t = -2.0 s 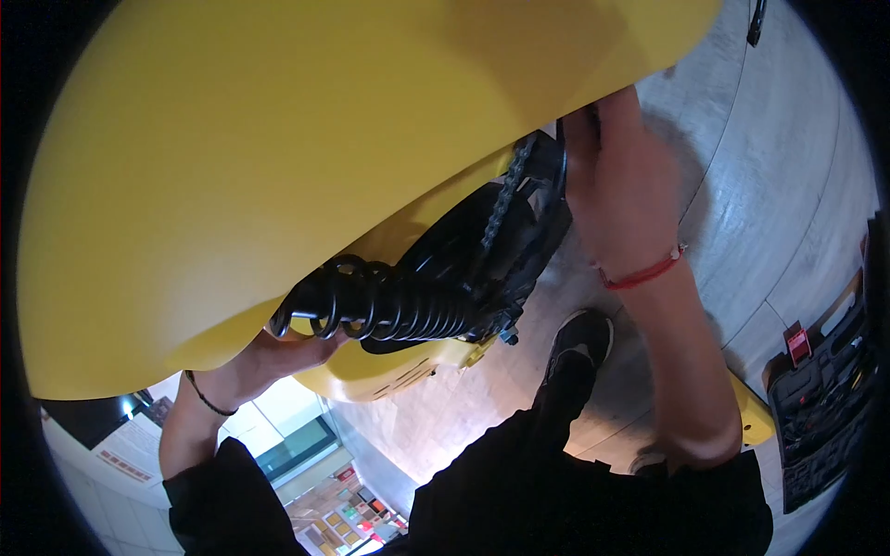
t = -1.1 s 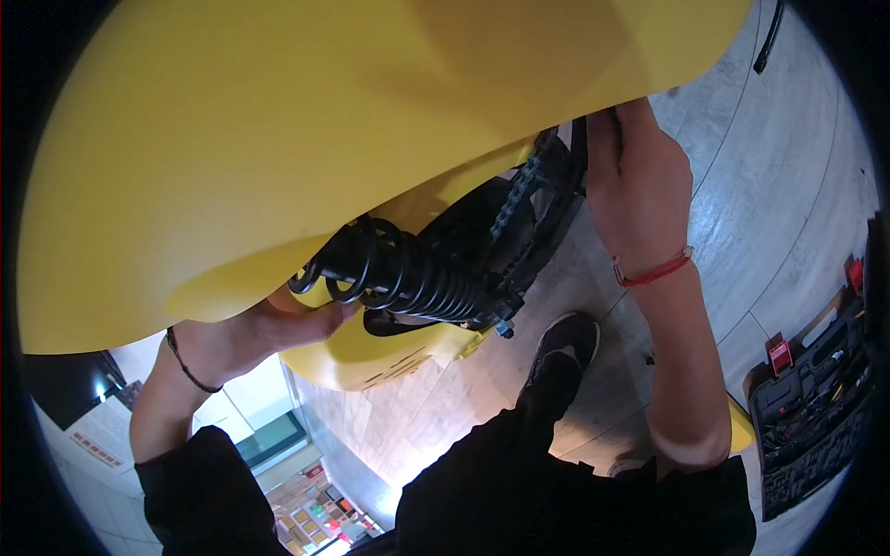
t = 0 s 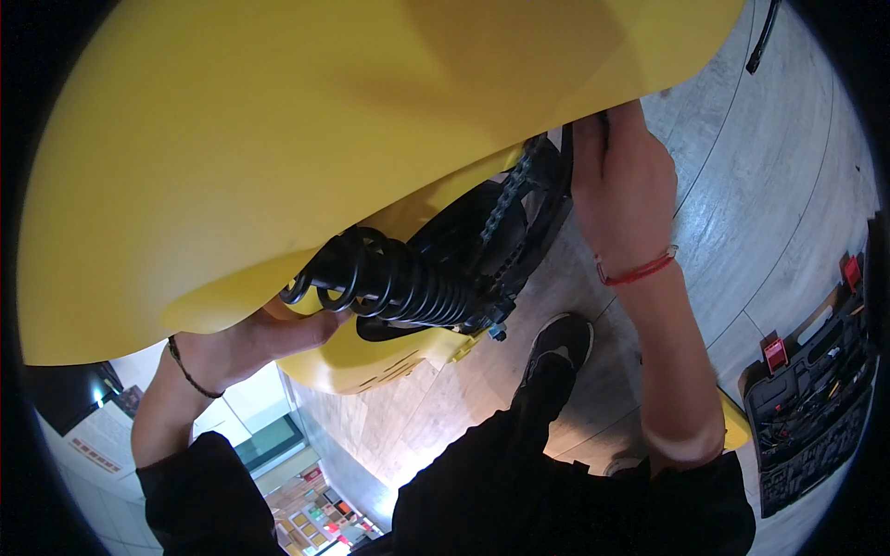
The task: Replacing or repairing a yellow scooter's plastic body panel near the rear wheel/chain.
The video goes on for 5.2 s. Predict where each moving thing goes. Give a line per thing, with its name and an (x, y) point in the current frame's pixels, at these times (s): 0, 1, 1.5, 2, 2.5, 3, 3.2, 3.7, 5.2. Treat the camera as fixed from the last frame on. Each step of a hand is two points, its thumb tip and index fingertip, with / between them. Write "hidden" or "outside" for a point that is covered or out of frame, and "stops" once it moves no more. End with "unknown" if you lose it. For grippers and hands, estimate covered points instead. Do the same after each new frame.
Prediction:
yellow plastic rear fender: (334, 360) (336, 359) (331, 357) (326, 349) (319, 342) (309, 351) (301, 356) (310, 357) (315, 354)
dark metal screwdriver bit: hidden hidden hidden (564, 109) (579, 119) (565, 128) (565, 120) (576, 124) hidden
left hand: (337, 338)/(311, 250) (347, 338)/(322, 254) (337, 334)/(304, 247) (323, 318)/(288, 241) (311, 316)/(277, 245) (294, 331)/(271, 277) (227, 287)/(251, 286) (299, 332)/(268, 269) (303, 336)/(275, 264)
right hand: (580, 110)/(595, 94) (579, 115)/(584, 110) (570, 112)/(582, 92) (556, 121)/(565, 99) (562, 119)/(574, 124) (553, 128)/(566, 133) (557, 124)/(568, 129) (562, 123)/(567, 124) (557, 131)/(572, 127)

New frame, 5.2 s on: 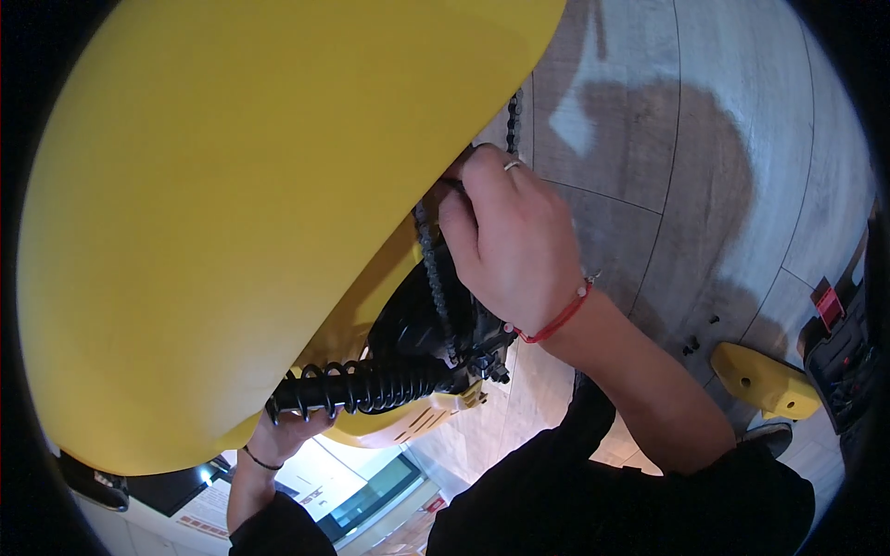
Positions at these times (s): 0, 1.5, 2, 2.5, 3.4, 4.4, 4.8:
left hand: (338, 414)/(303, 368) (332, 415)/(300, 374) (329, 410)/(299, 365) (352, 411)/(317, 362) (363, 410)/(332, 355) (359, 403)/(333, 348) (358, 408)/(327, 354)
right hand: (453, 200)/(466, 188) (448, 197)/(451, 180) (453, 194)/(456, 174) (464, 188)/(468, 165) (482, 169)/(483, 147) (483, 159)/(497, 140) (472, 163)/(487, 145)

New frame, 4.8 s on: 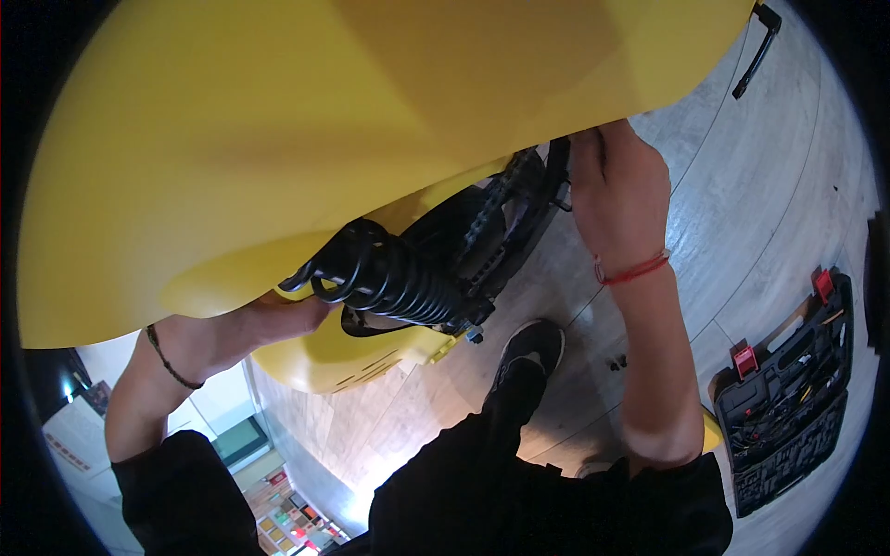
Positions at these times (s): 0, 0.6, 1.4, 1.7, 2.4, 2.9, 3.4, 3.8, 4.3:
yellow plastic rear fender: (309, 354) (313, 353) (312, 351) (313, 353) (313, 354) (304, 341) (292, 343) (240, 303) (251, 304)
dark metal screwdriver bit: hidden hidden hidden hidden hidden (559, 119) (578, 134) (593, 147) (610, 163)
left hand: (324, 328)/(307, 243) (330, 323)/(310, 240) (336, 318)/(313, 228) (341, 319)/(316, 226) (334, 315)/(309, 228) (308, 304)/(284, 221) (284, 308)/(264, 222) (236, 275)/(217, 193) (243, 269)/(235, 203)
right hand: (576, 122)/(584, 117) (573, 122)/(584, 117) (567, 122)/(588, 126) (572, 123)/(585, 125) (570, 125)/(578, 132) (547, 127)/(557, 109) (545, 127)/(555, 121) (531, 116)/(524, 116) (602, 163)/(598, 163)

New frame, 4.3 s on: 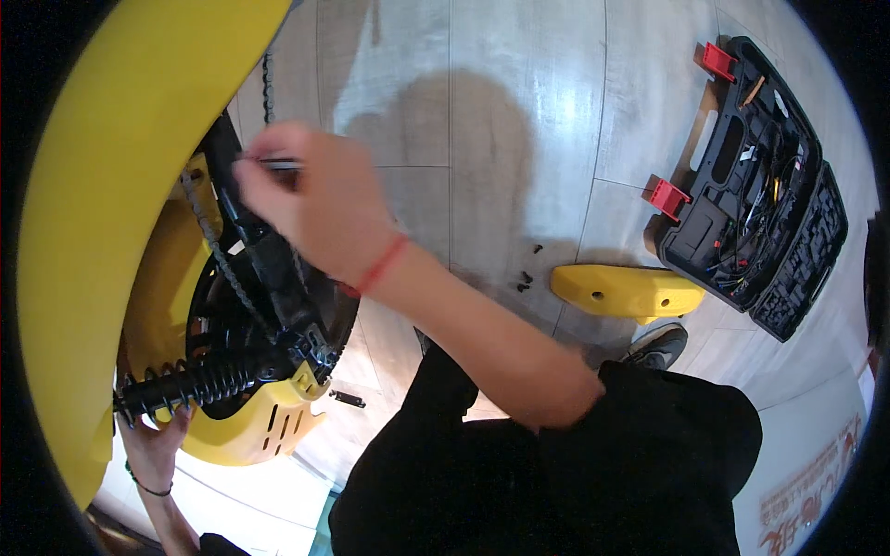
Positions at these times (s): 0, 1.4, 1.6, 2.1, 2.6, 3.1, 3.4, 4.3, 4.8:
yellow plastic rear fender: (192, 431) (171, 418) (168, 418) (198, 416) (199, 430) (194, 405) (192, 401) (185, 434) (185, 434)
dark metal screwdriver bit: (275, 163) (515, 224) (507, 223) (512, 240) (434, 256) (436, 253) (404, 252) (335, 377) (328, 429)
small black screw: (537, 249) (537, 249) (537, 249) hidden hidden hidden (396, 278) (321, 417) (298, 433)
left hand: (173, 412)/(140, 376) (144, 384)/(118, 354) (140, 382)/(111, 352) (168, 379)/(143, 349) (182, 395)/(149, 367) (214, 402)/(168, 376) (218, 405)/(171, 383) (311, 403)/(314, 393) (288, 412)/(294, 400)
right hand: (256, 178)/(272, 170) (527, 248)/(520, 238) (520, 249)/(514, 241) (517, 255)/(513, 249) (436, 279)/(430, 267) (434, 276)/(428, 265) (406, 278)/(400, 264) (349, 412)/(334, 398) (354, 436)/(330, 428)

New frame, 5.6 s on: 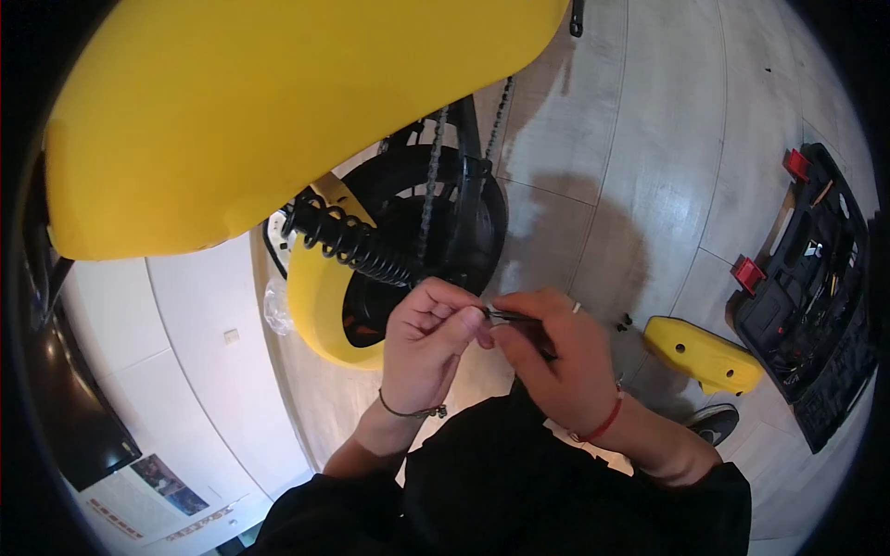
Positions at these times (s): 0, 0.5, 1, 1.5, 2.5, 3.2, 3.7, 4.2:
yellow plastic rear fender: (314, 292) (314, 292) (311, 298) (290, 311) (295, 317) (275, 325) (286, 321) (292, 323)
dark metal screwdriver bit: (512, 317) (498, 327) (536, 284) (551, 270) (545, 245) (538, 225) (498, 144) (484, 133)
small black screw: (484, 313) (494, 297) (503, 283) (520, 269) hidden hidden hidden hidden
left hand: (467, 315)/(470, 303) (458, 335)/(461, 321) (349, 359)/(289, 324) (308, 356)/(264, 299) (300, 278)/(276, 223) (275, 297)/(246, 240) (288, 290)/(266, 239) (293, 305)/(275, 264)
right hand: (498, 337)/(504, 308) (487, 345)/(488, 322) (526, 296)/(524, 282) (538, 278)/(534, 267) (527, 247)/(523, 240) (521, 226)/(518, 223) (480, 148)/(478, 149) (471, 133)/(468, 134)

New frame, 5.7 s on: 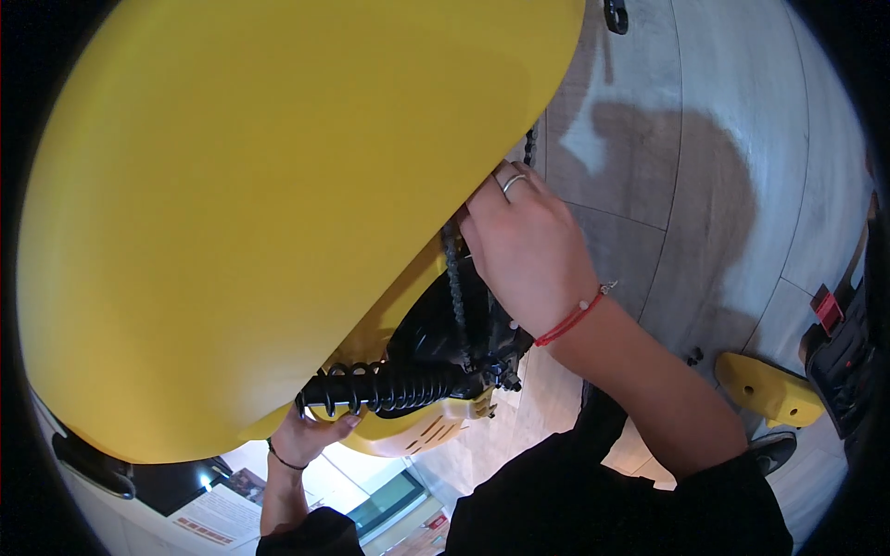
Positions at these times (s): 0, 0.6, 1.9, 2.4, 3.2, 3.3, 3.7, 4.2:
left hand: (357, 423)/(316, 361) (357, 422)/(314, 358) (367, 414)/(328, 353) (376, 415)/(341, 349) (371, 410)/(339, 349) stops
right hand: (476, 211)/(474, 185) (480, 214)/(487, 203) (490, 193)/(504, 175) (495, 180)/(513, 159) (491, 183)/(505, 163) (489, 182)/(506, 163) (494, 184)/(514, 169) (493, 194)/(497, 176)

